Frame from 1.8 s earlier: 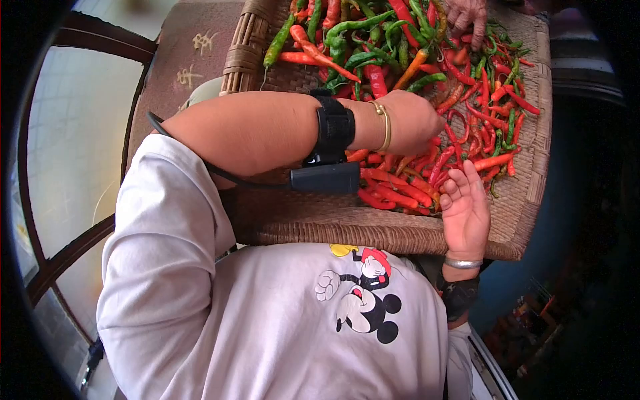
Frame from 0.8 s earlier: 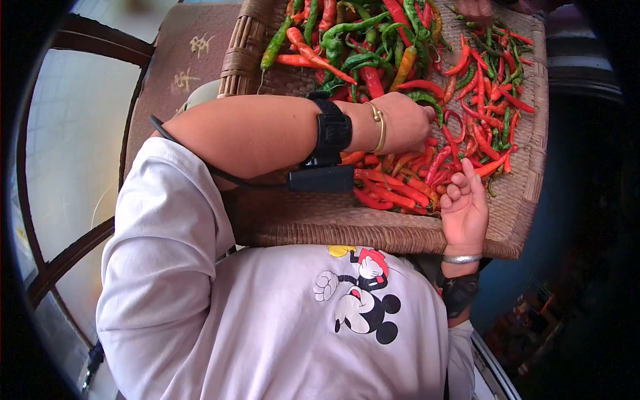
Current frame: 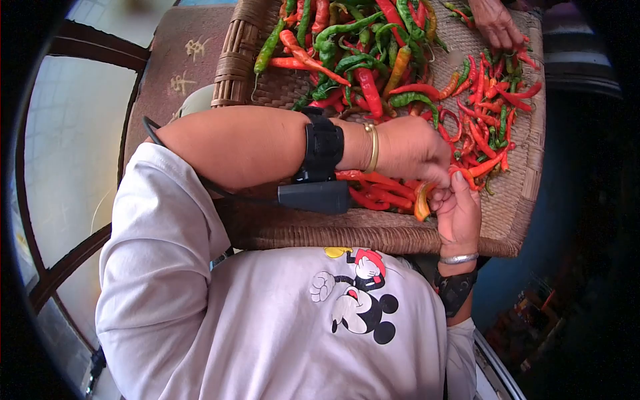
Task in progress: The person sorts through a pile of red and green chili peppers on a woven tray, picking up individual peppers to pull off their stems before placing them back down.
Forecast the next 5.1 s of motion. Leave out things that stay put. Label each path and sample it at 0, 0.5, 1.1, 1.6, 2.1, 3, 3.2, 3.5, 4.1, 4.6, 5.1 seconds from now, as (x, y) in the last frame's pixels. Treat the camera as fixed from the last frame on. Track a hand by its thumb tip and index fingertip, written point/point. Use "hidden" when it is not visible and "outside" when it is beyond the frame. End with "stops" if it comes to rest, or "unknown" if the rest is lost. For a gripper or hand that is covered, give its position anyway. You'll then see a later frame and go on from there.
curved orange-red chili pepper: (436, 182) (462, 171) (493, 170) stops
red chili pepper: hidden hidden hidden (448, 159) (484, 159) hidden hidden hidden hidden hidden hidden
curved green chili pepper: (416, 99) (416, 99) (416, 99) (416, 99) (428, 117) (449, 153) (473, 160) (512, 147) stops
yellow-orange chili pepper: hidden hidden hidden hidden hidden hidden hidden hidden hidden (440, 152) (439, 176)
left hand: (437, 182)/(432, 167) (405, 157)/(409, 147) (404, 147)/(408, 134) (451, 164)/(441, 165) (425, 136)/(430, 125) (449, 163)/(441, 161) (443, 166)/(433, 162) (405, 170)/(413, 147) (404, 158)/(409, 143) (430, 161)/(422, 154) (427, 183)/(422, 176)
right hand: (459, 174)/(448, 169) (492, 184)/(483, 175) (482, 182)/(473, 168) (462, 178)/(452, 161) (505, 186)/(494, 174) (443, 183)/(430, 178) (465, 177)/(453, 171) (485, 174)/(471, 159) (470, 175)/(461, 162) (454, 176)/(447, 167) (445, 176)/(442, 167)

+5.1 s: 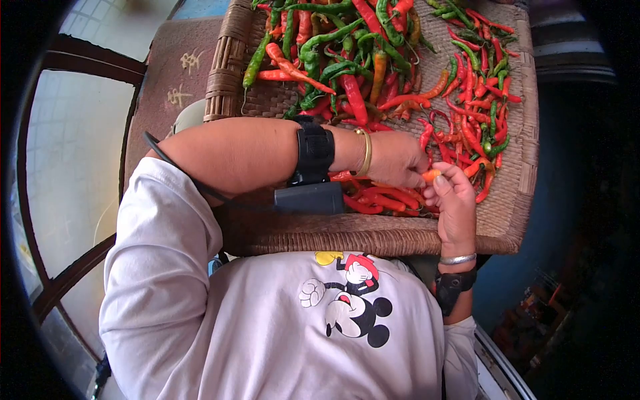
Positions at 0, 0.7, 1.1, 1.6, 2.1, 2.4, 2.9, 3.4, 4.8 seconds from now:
curved green chili pepper: (497, 149) (497, 149) (497, 149) (497, 149) (497, 149) (497, 149) (497, 149) (497, 149) (495, 117)
yellow-orange chili pepper: (429, 177) (423, 110) (421, 95) (423, 99) (423, 109) stops
small red chili pepper: hidden hidden hidden hidden (449, 130) (461, 125) hidden hidden hidden
small red chili pepper: hidden hidden hidden hidden hidden hidden (437, 111) (470, 121) hidden
left hand: (418, 185)/(413, 178) (420, 122)/(413, 116) (422, 110)/(413, 105) (423, 115)/(415, 109) (432, 135)/(430, 125) (431, 136)/(423, 132) (431, 126)/(426, 125) (430, 130)/(421, 127) (425, 129)/(419, 127)
right hand: (435, 177)/(432, 168) (416, 155)/(430, 153) (419, 152)/(433, 156) (448, 128)/(452, 118) (451, 115)/(446, 121) (485, 103)/(472, 107) (431, 115)/(441, 110) (492, 102)/(485, 105) (521, 115)/(509, 118)

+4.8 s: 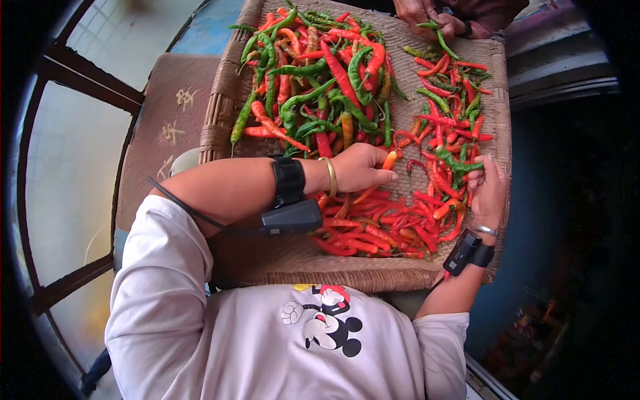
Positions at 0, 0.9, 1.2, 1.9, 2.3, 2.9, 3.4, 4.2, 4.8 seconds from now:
yellow-orange chili pepper: (388, 162) (394, 176) (470, 139) (443, 125) stops
straight green chili pepper: (387, 123) (387, 123) (387, 123) (404, 111) (456, 96) (448, 100) stops
red chili pepper: hidden hidden (384, 153) (384, 153) (384, 153) (386, 151) (406, 157) hidden hidden
left hand: (393, 179)/(388, 176) (399, 181)/(385, 183) (396, 154)/(384, 181) (399, 162)/(383, 184) (398, 163)/(383, 184) (400, 167)/(386, 183) (394, 167)/(397, 156) (390, 173)/(391, 166) (389, 173)/(390, 168)
right hand: (488, 156)/(477, 159) (398, 164)/(393, 162) (485, 143)/(477, 139) (403, 132)/(399, 138) (458, 120)/(451, 114) (396, 156)/(395, 141) (437, 144)/(423, 141) (418, 162)/(416, 157) (458, 130)/(457, 123)

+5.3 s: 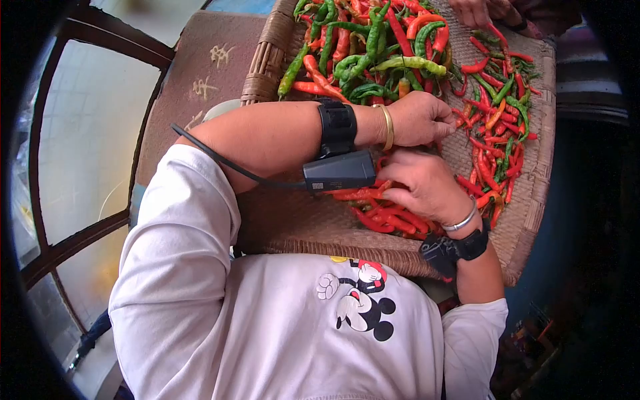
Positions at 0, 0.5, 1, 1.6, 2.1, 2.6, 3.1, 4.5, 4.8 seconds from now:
long orange chili pepper: hidden (367, 193) (471, 137) (481, 85) (481, 85) (481, 85) (481, 85) hidden hidden
red chili pepper: hidden hidden hidden hidden (418, 167) (422, 174) (501, 116) hidden hidden
left hand: (453, 133)/(449, 131) (451, 134)/(448, 133) (453, 146)/(441, 153) (440, 157)/(439, 152) (431, 162)/(436, 157) (424, 164)/(428, 162) (428, 163)/(430, 155) (451, 118)/(449, 117) (454, 118)/(451, 119)
right hand: (391, 192)/(390, 178) (388, 193)/(384, 175) (463, 147)/(459, 145) (470, 135)/(468, 136) (442, 173)/(445, 165) (429, 185)/(434, 175) (520, 137)/(515, 128) (460, 153)/(460, 147) (501, 126)/(503, 117)

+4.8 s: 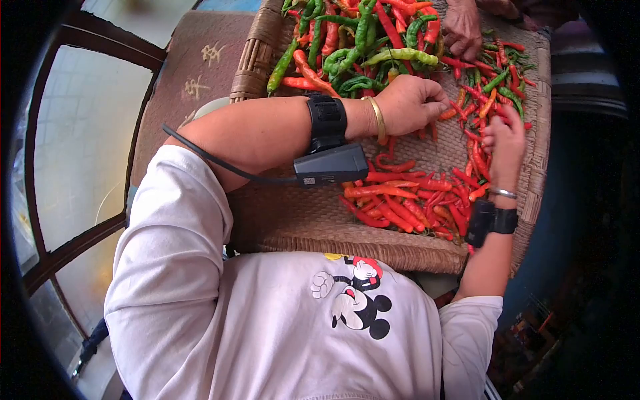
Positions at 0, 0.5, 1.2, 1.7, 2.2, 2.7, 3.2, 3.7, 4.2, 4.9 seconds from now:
pair of orange chili peppers: hidden hidden hidden hidden hidden (379, 191) (394, 171) (456, 153) (499, 110) (457, 101)
left hand: (447, 110)/(444, 111) (444, 110)/(442, 111) (443, 110)/(442, 111) (443, 111)/(440, 111) (442, 113)/(439, 112) (442, 113)/(441, 110) (442, 136)/(434, 134) (437, 158)/(426, 159) (434, 145)/(429, 148) (436, 134)/(431, 136)
right hand: (496, 117)/(498, 108) (436, 143)/(432, 128) (509, 119)/(503, 115) (445, 182)/(442, 166) (448, 183)/(449, 179) (443, 168)/(442, 153) (422, 177)/(417, 172) (480, 144)/(470, 142) (520, 139)/(516, 130) (418, 176)/(418, 162)

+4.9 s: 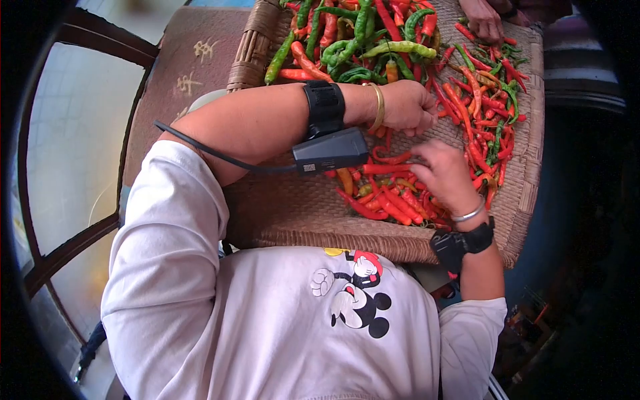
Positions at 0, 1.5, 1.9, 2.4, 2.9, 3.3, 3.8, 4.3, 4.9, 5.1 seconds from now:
long red chili pepper: (386, 168) (387, 172) (393, 178) (420, 153) (446, 146) (459, 104) (486, 128) (436, 106) stops
left hand: (435, 125)/(429, 127) (437, 118)/(434, 119) (436, 121)/(432, 120) (433, 122)/(430, 120) (428, 156)/(414, 152) (441, 113)/(430, 120) (426, 153)/(420, 145) (393, 165)/(392, 149) (377, 164)/(382, 153) (386, 161)/(383, 152)
right hand: (417, 166)/(417, 153) (405, 187)/(406, 173) (408, 197)/(412, 184) (435, 166)/(428, 168) (450, 161)/(442, 149) (505, 126)/(505, 113) (508, 126)/(500, 120) (448, 161)/(444, 151) (405, 195)/(412, 188) (416, 193)/(419, 187)

